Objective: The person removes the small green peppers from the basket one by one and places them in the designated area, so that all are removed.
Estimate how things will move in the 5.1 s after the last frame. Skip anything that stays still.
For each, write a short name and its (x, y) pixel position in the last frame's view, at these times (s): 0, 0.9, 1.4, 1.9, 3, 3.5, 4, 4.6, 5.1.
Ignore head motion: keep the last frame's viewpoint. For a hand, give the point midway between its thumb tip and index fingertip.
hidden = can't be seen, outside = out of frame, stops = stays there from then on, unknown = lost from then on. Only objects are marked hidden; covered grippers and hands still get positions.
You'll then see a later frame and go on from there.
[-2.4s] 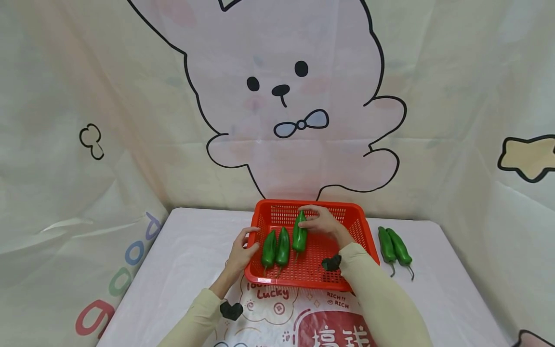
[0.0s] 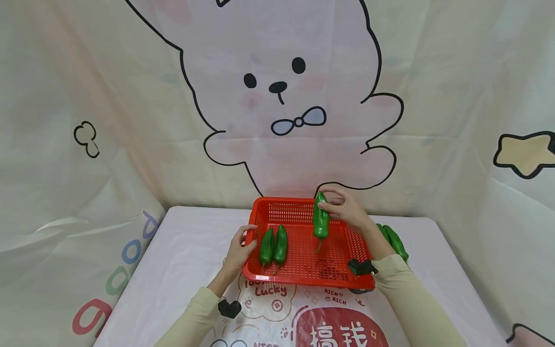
green pepper: (321, 218) (347, 224) (363, 231) (375, 235) (421, 244) (426, 248) (418, 245) (413, 247) (413, 246)
right hand: (324, 198) (353, 206) (366, 214) (381, 218) (428, 232) (429, 235) (423, 234) (415, 235) (415, 234)

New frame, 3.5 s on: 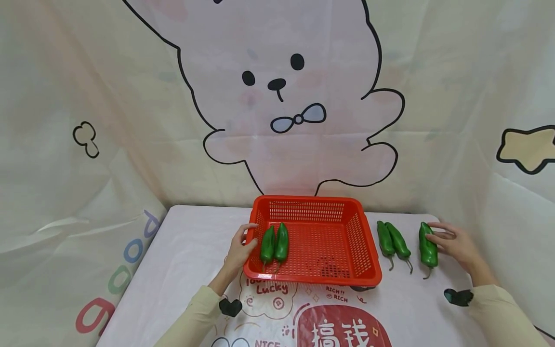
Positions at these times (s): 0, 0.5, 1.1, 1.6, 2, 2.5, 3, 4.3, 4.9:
green pepper: (428, 246) (420, 243) stops
right hand: (431, 233) (425, 231) (417, 232) (417, 231) (418, 230) (424, 229) (423, 226) (360, 212) (325, 205)

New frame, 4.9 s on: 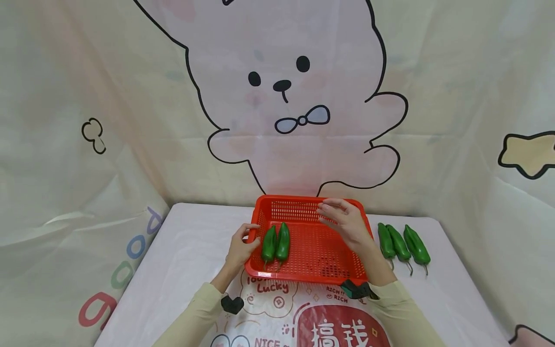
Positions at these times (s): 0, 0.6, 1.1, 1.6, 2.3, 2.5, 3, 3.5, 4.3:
right hand: (328, 205) (306, 202) (298, 210) (299, 219) (290, 225) (287, 227) (284, 232) (286, 232) (291, 220)

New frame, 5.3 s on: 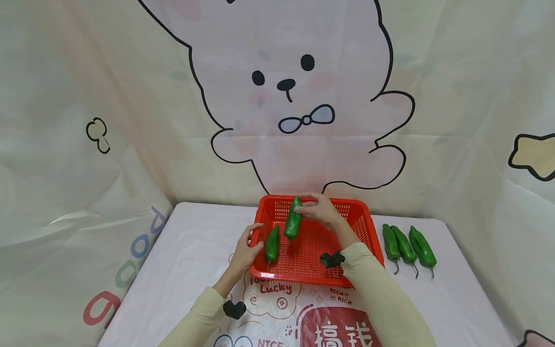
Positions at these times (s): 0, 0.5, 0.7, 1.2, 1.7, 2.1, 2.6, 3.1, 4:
green pepper: (293, 220) (301, 217) (303, 215) (310, 216) (316, 218) (322, 219) (333, 220) (354, 222) (391, 234)
right hand: (301, 203) (311, 200) (314, 198) (317, 198) (321, 199) (328, 201) (339, 202) (361, 206) (400, 220)

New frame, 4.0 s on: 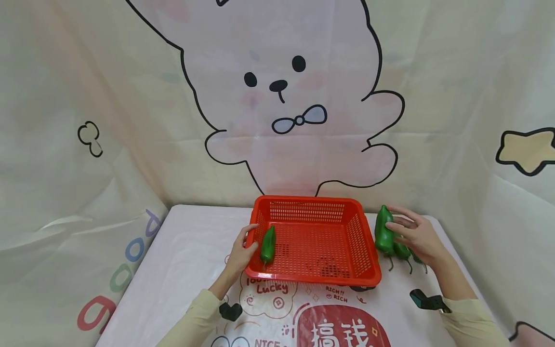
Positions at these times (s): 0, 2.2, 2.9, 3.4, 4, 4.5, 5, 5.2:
green pepper: (384, 231) (439, 250) (433, 249) (431, 248) (439, 251) stops
right hand: (392, 218) (442, 241) (440, 240) (439, 241) (439, 234) (416, 226) (394, 223) (382, 222)

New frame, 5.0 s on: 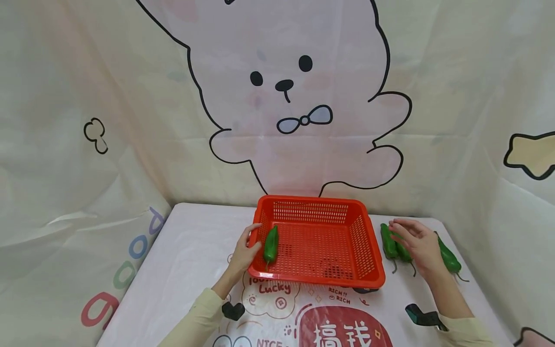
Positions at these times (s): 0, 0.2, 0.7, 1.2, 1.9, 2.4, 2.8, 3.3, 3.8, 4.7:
right hand: (399, 225) (387, 223) (362, 212) (335, 205) (304, 207) (292, 213) (284, 218) (281, 226) (275, 230) (274, 235)

